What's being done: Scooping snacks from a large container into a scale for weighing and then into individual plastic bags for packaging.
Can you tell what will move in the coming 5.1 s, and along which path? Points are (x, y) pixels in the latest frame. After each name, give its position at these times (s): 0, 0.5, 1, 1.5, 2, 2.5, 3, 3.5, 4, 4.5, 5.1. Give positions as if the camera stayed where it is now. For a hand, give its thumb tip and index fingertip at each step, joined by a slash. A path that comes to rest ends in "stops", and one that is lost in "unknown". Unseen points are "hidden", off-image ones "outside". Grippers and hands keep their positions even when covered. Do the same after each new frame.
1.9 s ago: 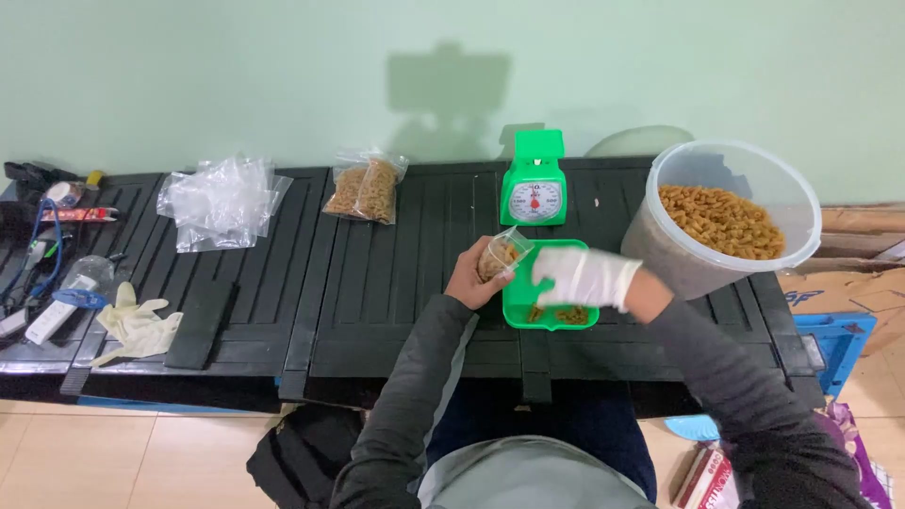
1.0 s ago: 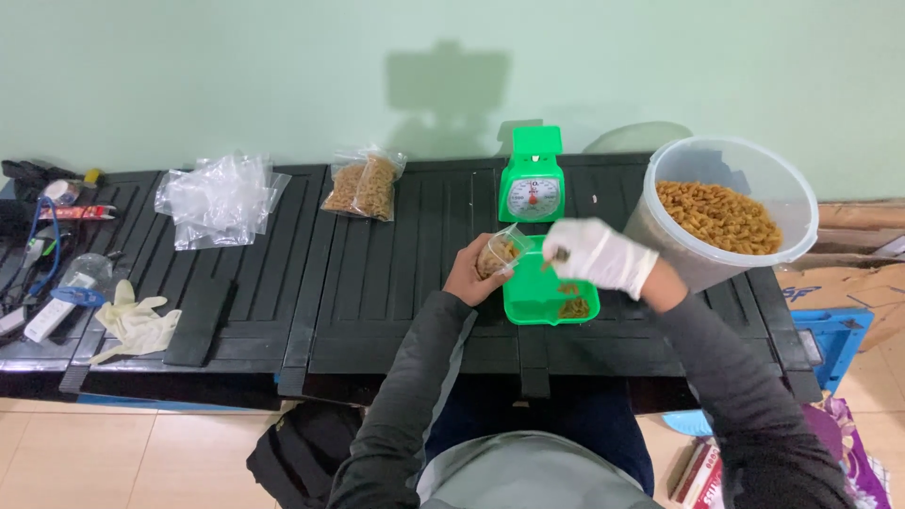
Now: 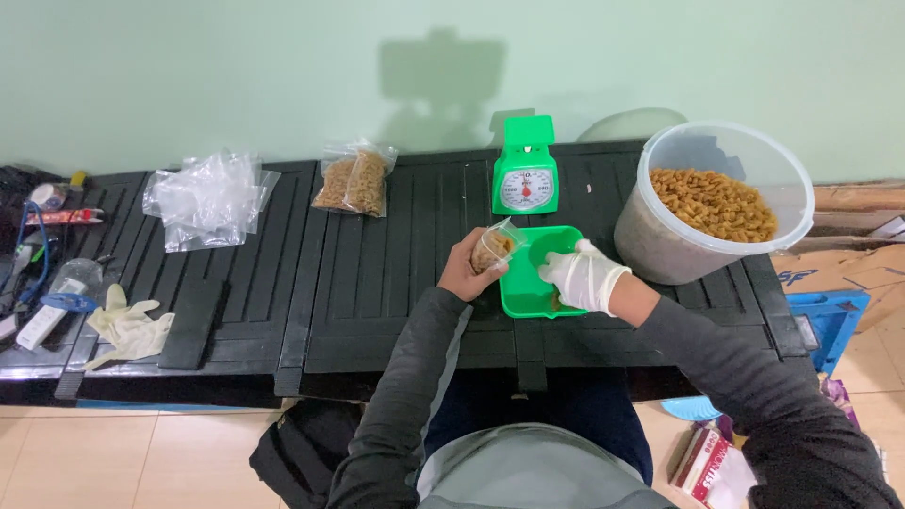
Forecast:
clear zip bag of snacks: (493, 247) (494, 246) (494, 248) (495, 248) (496, 247) (496, 247) (496, 247) (497, 248) (496, 248) (494, 251) (471, 235)
left hand: (508, 264)/(502, 242) (508, 264)/(503, 239) (510, 265)/(505, 242) (508, 264)/(504, 241) (509, 264)/(504, 240) (509, 265)/(505, 241) (507, 264)/(503, 241) (509, 265)/(504, 241) (509, 264)/(503, 239) (509, 266)/(505, 239) (480, 250)/(487, 223)
right hand: (549, 283)/(545, 279) (549, 290)/(548, 286) (509, 233)/(506, 222) (558, 239)/(559, 236) (534, 283)/(535, 282) (541, 284)/(546, 277) (533, 292)/(549, 283) (554, 302)/(556, 291) (554, 295)/(552, 292) (511, 246)/(516, 230) (579, 298)/(565, 283)

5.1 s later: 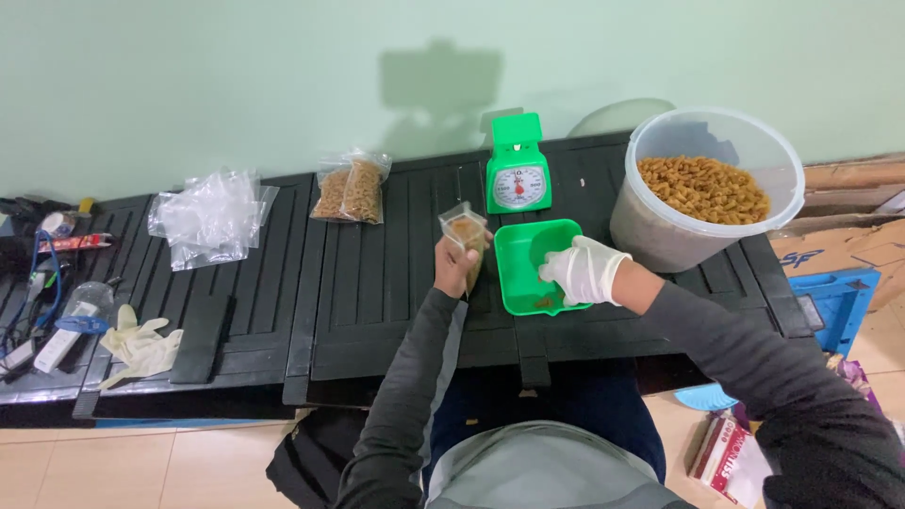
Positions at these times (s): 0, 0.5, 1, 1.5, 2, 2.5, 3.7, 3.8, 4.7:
clear zip bag of snacks: (465, 235) (486, 246) stops
left hand: (474, 249)/(481, 222) (504, 267)/(494, 233) (504, 264)/(499, 241) stops
right hand: (579, 291)/(565, 278) (554, 284)/(554, 284) (505, 237)/(507, 230) (540, 284)/(546, 279) (530, 282)/(542, 273) (514, 230)/(518, 220) (556, 281)/(557, 280) (555, 278)/(556, 276) (492, 213)/(503, 209)

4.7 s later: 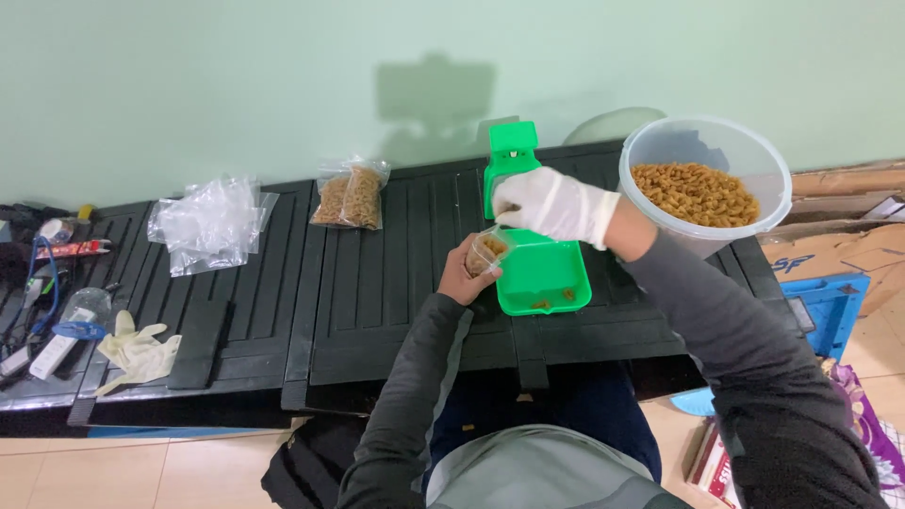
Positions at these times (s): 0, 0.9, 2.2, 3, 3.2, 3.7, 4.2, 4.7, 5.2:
right hand: (491, 217)/(502, 213) (528, 252)/(529, 242) (548, 287)/(548, 283) (486, 233)/(483, 226) (539, 252)/(545, 247) (535, 301)/(537, 295) (502, 239)/(502, 232) (572, 292)/(573, 277) (549, 292)/(557, 280)

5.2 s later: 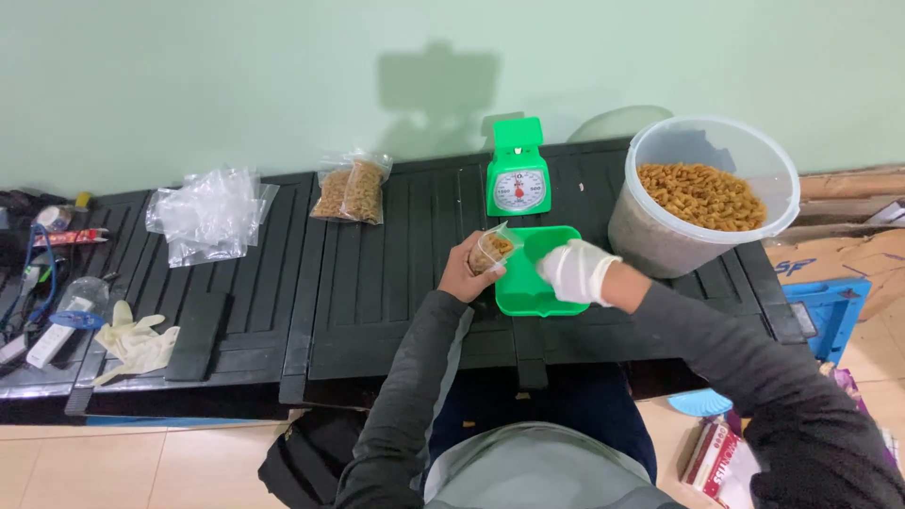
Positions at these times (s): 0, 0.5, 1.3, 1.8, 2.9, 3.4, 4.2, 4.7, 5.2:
clear zip bag of snacks: (492, 250) (483, 254) (479, 249) (503, 288) (499, 295) (496, 299) (497, 303) (491, 305) (489, 314)
left hand: (505, 268)/(501, 242) (503, 263)/(498, 241) (473, 265)/(483, 208) (490, 281)/(504, 223) (500, 284)/(500, 270) (505, 289)/(492, 249) (495, 281)/(493, 266) (492, 284)/(489, 274) (490, 286)/(487, 277)
right hand: (550, 291)/(559, 278) (484, 236)/(484, 226) (497, 245)/(496, 215) (523, 257)/(513, 234) (510, 283)/(503, 264) (510, 273)/(505, 260) (507, 272)/(502, 269) (501, 280)/(496, 277) (498, 272)/(494, 273)

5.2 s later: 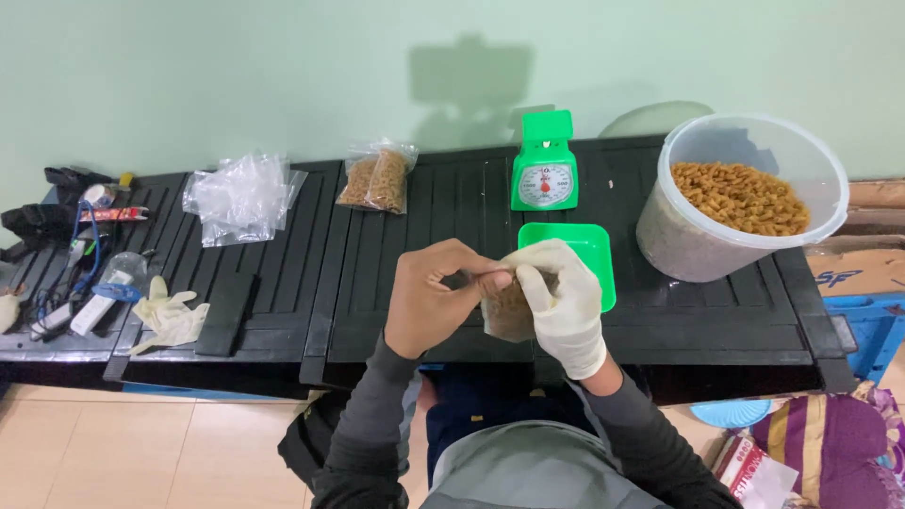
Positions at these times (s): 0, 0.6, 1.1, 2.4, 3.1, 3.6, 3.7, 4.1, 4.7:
clear zip bag of snacks: (506, 303) (505, 309) (498, 304) (496, 321) (498, 277) (517, 210) (514, 220) (517, 249) (521, 275)
left hand: (508, 273)/(505, 265) (499, 275)/(493, 272) (488, 268)/(484, 265) (484, 290)/(474, 296) (467, 222)/(474, 238) (525, 229)/(524, 228) (525, 240)/(524, 219) (503, 251)/(512, 230) (520, 241)/(522, 220)
right hand: (517, 261)/(513, 261) (509, 267)/(504, 271) (509, 264)/(497, 258) (497, 290)/(493, 289) (498, 237)/(488, 228) (529, 204)/(538, 178) (541, 201)/(529, 200) (542, 233)/(528, 208) (537, 233)/(530, 226)

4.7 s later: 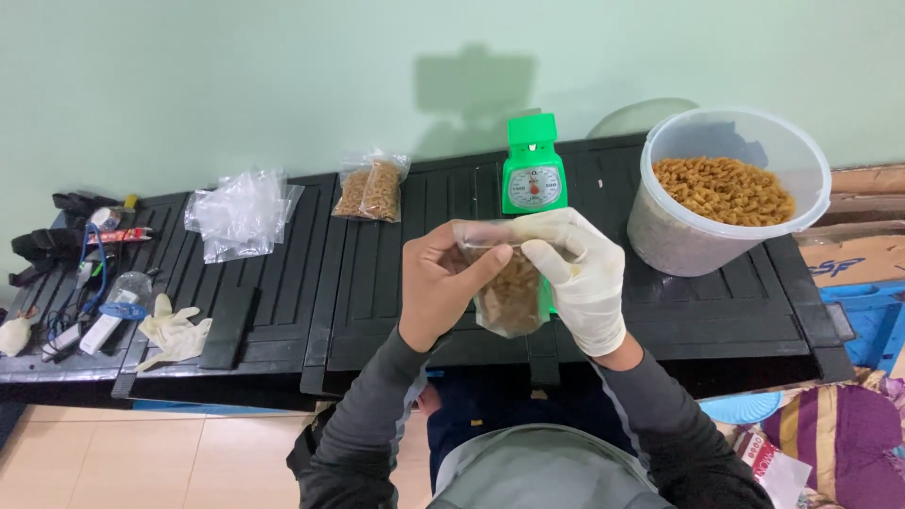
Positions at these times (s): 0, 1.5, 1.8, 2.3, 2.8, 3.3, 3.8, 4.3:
clear zip bag of snacks: (508, 280) (521, 306) (515, 303) (496, 298) (495, 304) (495, 287) (488, 281) (487, 291)
left hand: (506, 247)/(507, 225) (504, 266)/(496, 267) (495, 264)/(490, 268) (485, 270)/(476, 276) (482, 274)/(479, 278) (481, 250)/(473, 251) (473, 260)/(470, 262) (476, 258)/(472, 261)
right hand: (521, 237)/(515, 231) (511, 255)/(514, 261) (507, 270)/(508, 262) (489, 264)/(488, 260) (494, 270)/(491, 266) (491, 249)/(492, 244) (484, 258)/(486, 252) (481, 266)/(497, 266)

